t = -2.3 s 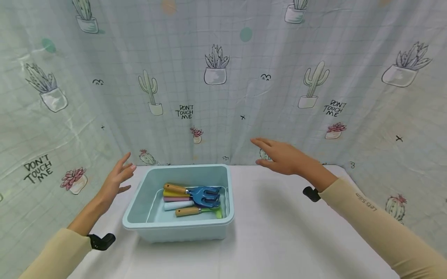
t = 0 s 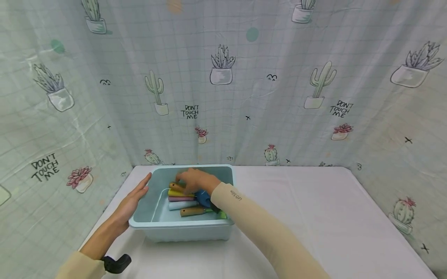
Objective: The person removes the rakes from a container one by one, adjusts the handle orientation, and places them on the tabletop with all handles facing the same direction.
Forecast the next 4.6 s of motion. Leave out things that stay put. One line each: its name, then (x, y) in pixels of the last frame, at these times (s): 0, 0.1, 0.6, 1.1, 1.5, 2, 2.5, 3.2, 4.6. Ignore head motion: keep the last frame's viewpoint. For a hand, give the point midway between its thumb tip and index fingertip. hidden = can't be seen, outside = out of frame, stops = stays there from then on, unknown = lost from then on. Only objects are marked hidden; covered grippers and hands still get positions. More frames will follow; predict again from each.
blue rake with wooden handle: (196, 193) (195, 193) (195, 194) (195, 186) (201, 173) (227, 166) (249, 166) (271, 171) (278, 192)
right hand: (178, 190) (178, 191) (179, 190) (175, 181) (182, 169) (206, 162) (227, 164) (250, 167) (262, 189)

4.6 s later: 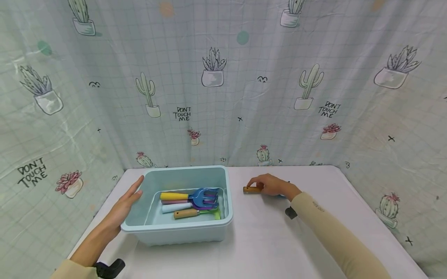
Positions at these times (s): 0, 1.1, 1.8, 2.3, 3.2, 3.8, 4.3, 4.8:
right hand: (255, 190) (252, 182) (231, 173) (193, 171) (168, 190) (166, 196) (169, 197) (171, 195)

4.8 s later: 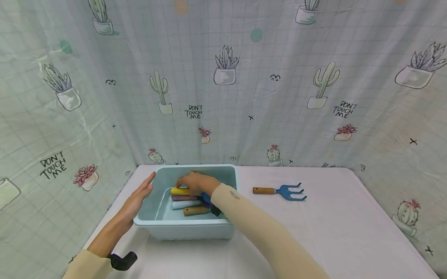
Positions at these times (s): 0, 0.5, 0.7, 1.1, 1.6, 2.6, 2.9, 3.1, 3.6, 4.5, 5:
blue rake with yellow handle: (199, 193) (197, 191) (197, 189) (196, 182) (199, 178) (233, 171) (240, 171) (247, 171) (265, 175) (282, 189) (288, 201)
right hand: (181, 192) (176, 190) (176, 186) (177, 180) (180, 175) (210, 166) (219, 166) (226, 167) (244, 171) (262, 187) (268, 199)

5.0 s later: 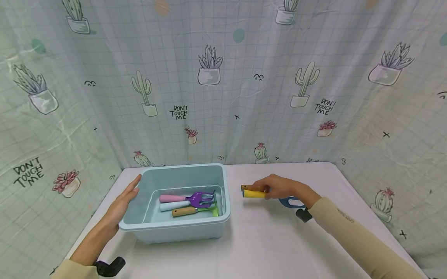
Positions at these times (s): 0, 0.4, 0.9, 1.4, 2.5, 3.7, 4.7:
blue rake with yellow handle: (275, 197) (276, 204) (275, 207) stops
right hand: (256, 196) (257, 203) (256, 208) (256, 208) (257, 197) (226, 169) (181, 172)

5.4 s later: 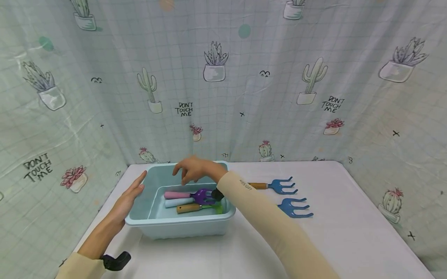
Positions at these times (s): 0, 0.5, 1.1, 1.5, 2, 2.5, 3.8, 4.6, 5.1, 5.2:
purple rake with pink handle: (192, 195) (192, 195) (192, 195) (192, 195) (192, 195) (191, 196) (184, 189) (192, 177) (208, 171) (213, 170)
right hand: (176, 181) (175, 188) (172, 192) (172, 193) (176, 195) (176, 195) (168, 190) (173, 177) (189, 171) (193, 170)

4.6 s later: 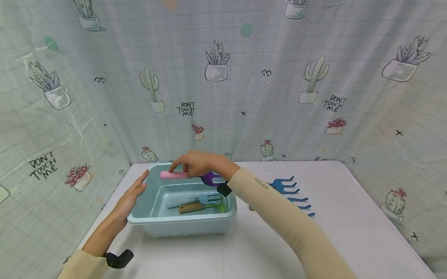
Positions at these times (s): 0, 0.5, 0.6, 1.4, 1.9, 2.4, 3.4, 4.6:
purple rake with pink handle: (193, 176) (210, 170) (214, 169) (250, 170) (265, 177) (278, 192) (287, 226) (288, 231)
right hand: (175, 175) (190, 170) (195, 169) (229, 170) (244, 175) (256, 190) (267, 224) (267, 231)

